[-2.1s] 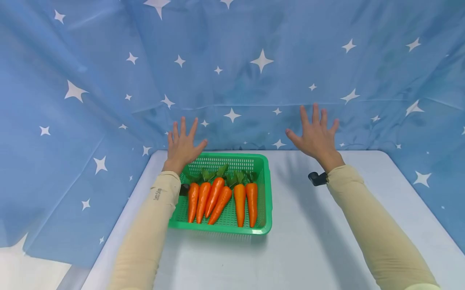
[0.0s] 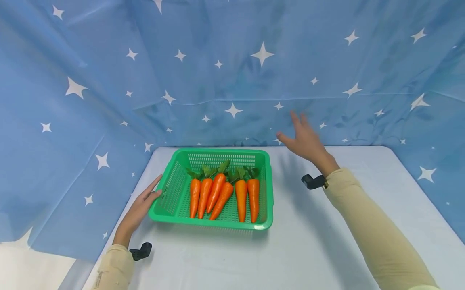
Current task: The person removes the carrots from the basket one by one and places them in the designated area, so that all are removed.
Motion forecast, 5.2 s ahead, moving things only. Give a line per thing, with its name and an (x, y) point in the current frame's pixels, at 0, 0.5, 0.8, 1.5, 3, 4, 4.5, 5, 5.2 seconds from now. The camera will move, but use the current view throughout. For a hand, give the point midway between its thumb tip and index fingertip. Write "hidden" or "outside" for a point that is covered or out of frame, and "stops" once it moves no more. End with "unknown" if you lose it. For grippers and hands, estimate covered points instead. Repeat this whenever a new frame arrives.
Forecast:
orange carrot with green leaves: (254, 197) (254, 197) (254, 197) (254, 197) (248, 202) (238, 199) (236, 198) stops
right hand: (288, 122) (272, 131) (259, 142) (247, 155) (240, 180) (242, 185) (240, 183) stops

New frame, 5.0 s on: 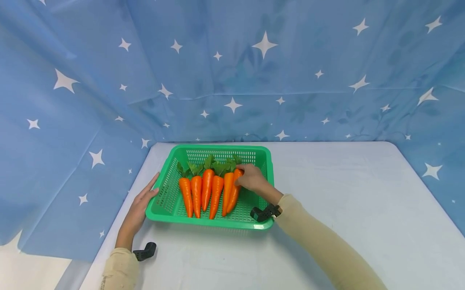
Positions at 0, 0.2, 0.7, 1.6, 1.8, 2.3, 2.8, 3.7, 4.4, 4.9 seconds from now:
orange carrot with green leaves: (235, 191) (234, 190) (232, 188) (242, 181) (246, 180) (258, 177) (273, 172) (289, 176) (296, 188) (293, 192)
right hand: (239, 176) (239, 175) (235, 173) (243, 166) (246, 165) (257, 161) (271, 158) (288, 164) (294, 176) (290, 180)

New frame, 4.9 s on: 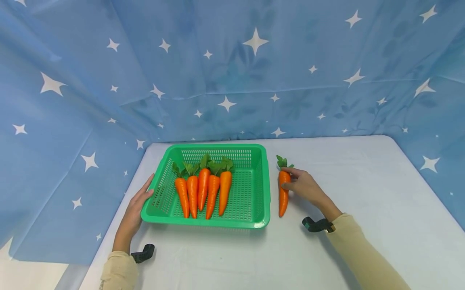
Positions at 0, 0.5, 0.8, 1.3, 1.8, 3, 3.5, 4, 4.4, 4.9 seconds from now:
orange carrot with green leaves: (283, 191) (281, 192) (271, 184) stops
right hand: (286, 177) (284, 175) (288, 165) (292, 140) (274, 131) (229, 145) (221, 153) (220, 160) (220, 164) (221, 175)

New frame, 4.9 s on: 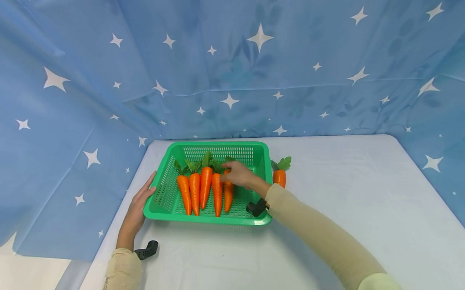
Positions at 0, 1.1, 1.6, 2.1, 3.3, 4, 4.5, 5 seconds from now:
light orange carrot with green leaves: (229, 191) (228, 187) (227, 185) (227, 181) (242, 172) (259, 172) (270, 174) (281, 177)
right hand: (223, 173) (226, 174) (224, 172) (225, 168) (240, 157) (258, 155) (270, 157) (282, 160)

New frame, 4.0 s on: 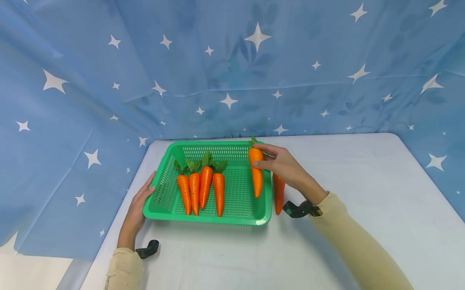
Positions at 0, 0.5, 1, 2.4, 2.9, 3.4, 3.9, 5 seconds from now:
light orange carrot with green leaves: (257, 172) (271, 174) (280, 177) (295, 186) (293, 189) (293, 191) (292, 191) (287, 192)
right hand: (257, 155) (269, 157) (281, 160) (298, 174) (296, 177) (294, 178) (294, 176) (300, 160)

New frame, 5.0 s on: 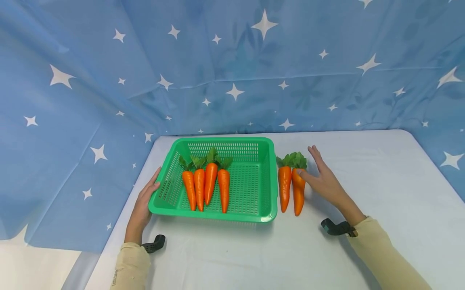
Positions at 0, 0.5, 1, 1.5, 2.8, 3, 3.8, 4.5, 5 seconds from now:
right hand: (307, 158) (310, 154) (307, 148) (298, 143) (263, 134) (257, 133) (234, 140) (221, 150) (221, 160)

